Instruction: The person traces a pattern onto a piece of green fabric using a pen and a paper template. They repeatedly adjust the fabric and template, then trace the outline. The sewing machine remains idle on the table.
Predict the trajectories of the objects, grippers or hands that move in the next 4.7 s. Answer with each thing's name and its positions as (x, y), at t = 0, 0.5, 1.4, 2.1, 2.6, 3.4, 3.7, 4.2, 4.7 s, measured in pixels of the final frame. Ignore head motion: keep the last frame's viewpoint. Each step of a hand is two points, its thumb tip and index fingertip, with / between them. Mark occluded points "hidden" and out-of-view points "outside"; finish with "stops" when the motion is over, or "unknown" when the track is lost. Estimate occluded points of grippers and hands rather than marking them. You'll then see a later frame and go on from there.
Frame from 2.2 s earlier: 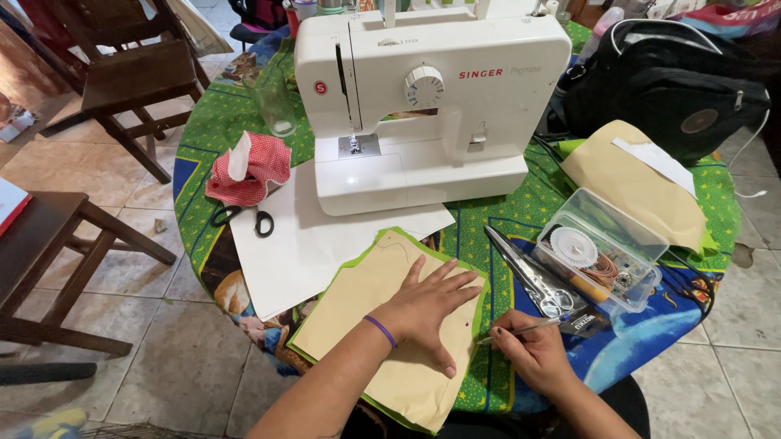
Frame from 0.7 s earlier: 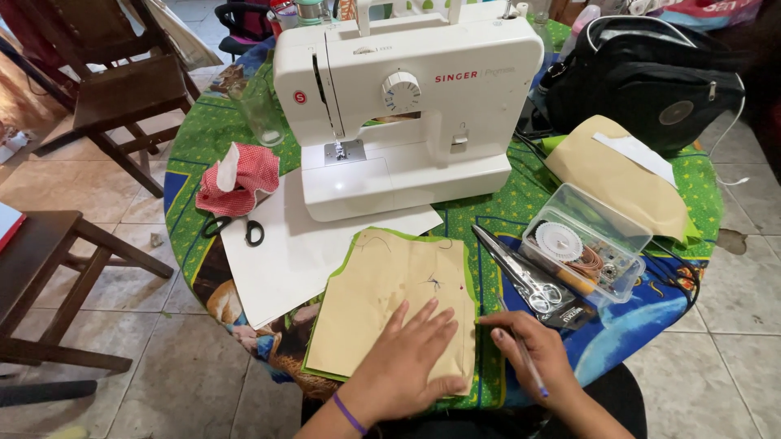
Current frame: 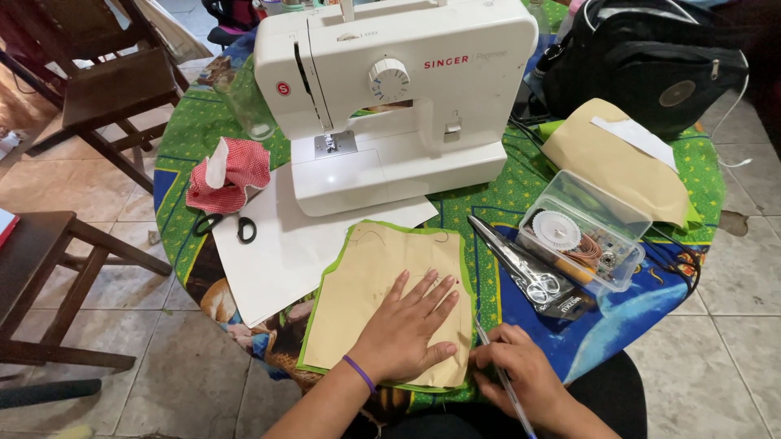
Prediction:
green fabric with pinned tan paper template: (390, 305) (389, 307) (390, 308) (391, 309) (391, 308) (393, 315) (395, 316) (394, 314) (428, 314)
clear ballpoint pen with blue end: (505, 380) (493, 397) (495, 385) (502, 281) (491, 279) (498, 284) stops
left hand: (459, 350)/(458, 294) (464, 366)/(462, 296) (461, 378)/(466, 297) (465, 386)/(458, 288) (468, 382)/(458, 283) (444, 343)/(426, 280) (354, 307)/(310, 276) (351, 305)/(339, 277) (428, 338)/(413, 261)
right hand: (473, 373)/(473, 364) (464, 400)/(466, 399) (460, 401)/(463, 381) (498, 304)/(520, 314) (493, 303)/(508, 295) (460, 328)/(448, 302) (453, 333)/(425, 303) (437, 337)/(401, 295) (432, 330)/(412, 301)

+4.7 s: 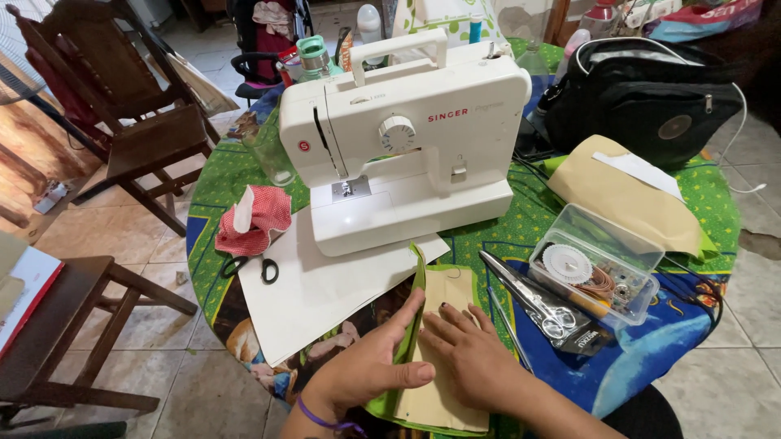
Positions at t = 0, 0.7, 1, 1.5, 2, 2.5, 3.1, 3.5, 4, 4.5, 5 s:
green fabric with pinned tan paper template: (437, 345) (462, 337) (462, 338) (464, 341) (469, 338) (451, 328) (442, 330) (442, 327) (444, 334) stops
left hand: (432, 368)/(419, 293) (496, 368)/(465, 316) (501, 375)/(466, 320) (439, 340)/(413, 306) (445, 340)/(437, 312) (435, 343)/(426, 306) (402, 334)/(405, 315) (383, 342)/(395, 324) (423, 377)/(419, 337) (420, 379)/(423, 356) (420, 377)/(423, 365)
right hand: (444, 363)/(423, 333) (476, 392)/(478, 382) (498, 365)/(495, 345) (502, 362)/(491, 357) (504, 362)/(501, 339) (512, 345)/(499, 338) (503, 344)/(498, 331) (468, 378)/(477, 361) (477, 349)/(469, 342) (475, 367)/(469, 357) (477, 370)/(471, 361)

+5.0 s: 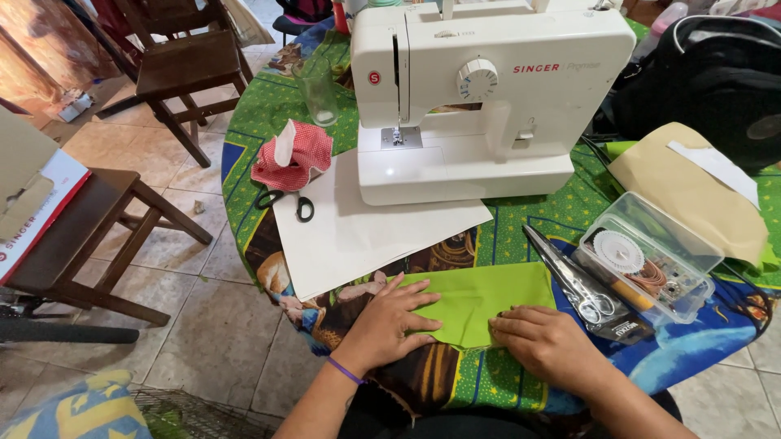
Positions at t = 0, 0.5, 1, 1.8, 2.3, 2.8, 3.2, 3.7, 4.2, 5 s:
left hand: (436, 341)/(441, 330) (435, 341)/(442, 331) (433, 340)/(442, 332) (474, 350)/(475, 331) (470, 348)/(474, 334) (470, 351)/(476, 344) (470, 351)/(477, 345) (480, 344)/(477, 339) (484, 344)/(478, 337) (485, 348)/(491, 289)
right hand: (498, 344)/(492, 334) (497, 344)/(496, 336) (503, 347)/(493, 338) (531, 336)/(524, 333) (529, 343)/(526, 335) (533, 347)/(524, 334) (530, 349)/(523, 336) (531, 346)/(525, 342) (529, 323)/(502, 279) (516, 317)/(498, 272)

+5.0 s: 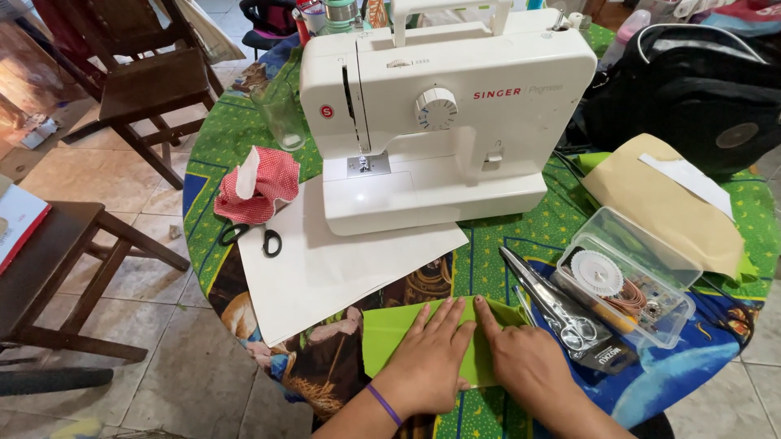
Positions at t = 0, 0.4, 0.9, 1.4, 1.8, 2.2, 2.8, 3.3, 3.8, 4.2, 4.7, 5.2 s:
green fabric with pinned tan paper template: (447, 341) (448, 339) (449, 337) (448, 336) (459, 332) (457, 331) (462, 333) (453, 312) (447, 307) (447, 311) (443, 314) (455, 311)
clear ballpoint pen with blue end: (527, 310) (527, 310) (527, 310) (527, 310) (527, 310) (527, 310) (527, 310) (527, 310) (527, 310) (527, 310) (540, 311) (553, 312)
left hand: (469, 385)/(473, 319) (469, 381)/(442, 310) (465, 378)/(420, 306) (463, 380)/(429, 308) (434, 409)/(417, 301) (369, 343)/(386, 296) (376, 320)/(388, 313) (383, 314)/(388, 304) (380, 299)/(382, 297) (373, 307)/(350, 278) (450, 341)/(432, 290) (448, 343)/(432, 292)
right hand: (500, 344)/(480, 298) (497, 337)/(491, 293) (493, 335)/(500, 291) (492, 330)/(523, 288) (518, 315)/(544, 285) (526, 332)/(536, 294) (545, 299)/(525, 301) (536, 271)/(536, 227) (452, 356)/(452, 286) (444, 359)/(441, 292) (482, 331)/(481, 299) (563, 332)/(569, 339)

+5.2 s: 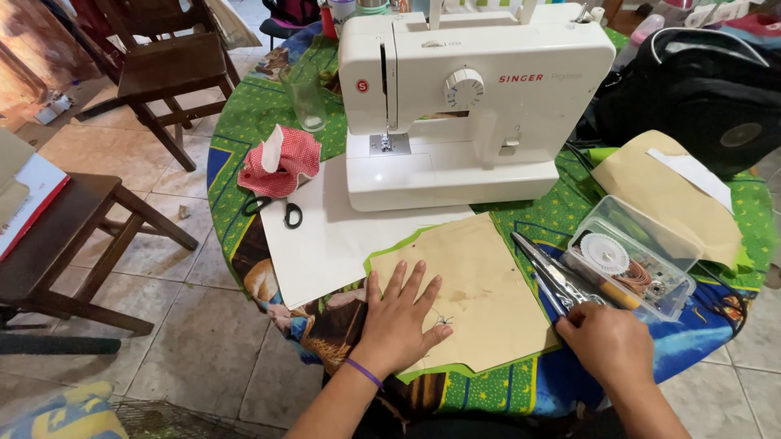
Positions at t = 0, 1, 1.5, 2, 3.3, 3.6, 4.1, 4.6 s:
clear ballpoint pen with blue end: (555, 304) (397, 391) (416, 384) (449, 367) (511, 361) (517, 362) (527, 358) (550, 307)
right hand: (565, 323)/(570, 331) (422, 370)/(426, 378) (432, 364)/(434, 369) (451, 356)/(455, 361) (501, 356)/(503, 362) (506, 360)/(506, 366) (513, 357)/(516, 363) (540, 295)/(535, 287)

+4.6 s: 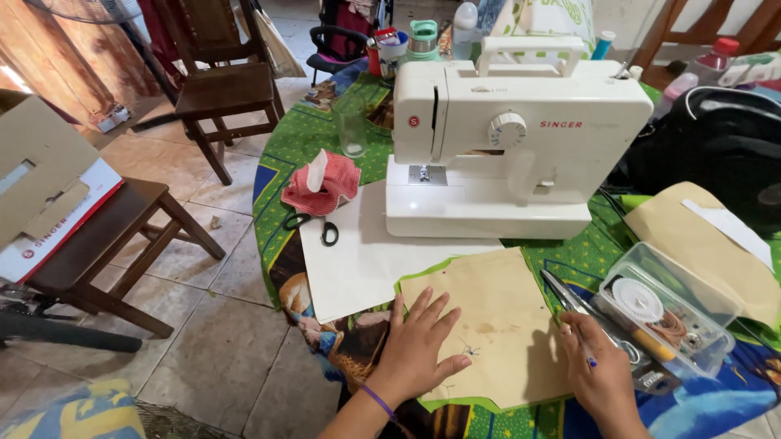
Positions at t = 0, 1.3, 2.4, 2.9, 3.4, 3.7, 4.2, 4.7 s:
green fabric with pinned tan paper template: (486, 328) (507, 350) (471, 317) (477, 334) stops
clear ballpoint pen with blue end: (580, 338) (631, 329) (480, 303) (504, 356) (470, 399) (470, 399) (473, 397) (489, 390)
left hand: (471, 357)/(458, 309) (419, 335)/(419, 336) (430, 372)/(427, 356) (430, 390)/(430, 380) stops
right hand: (565, 331)/(559, 323) (586, 314)/(595, 308) (464, 302)/(450, 283) (484, 362)/(469, 359) (442, 406)/(439, 404) (441, 403)/(440, 406) (447, 403)/(447, 407) (464, 399)/(464, 405)

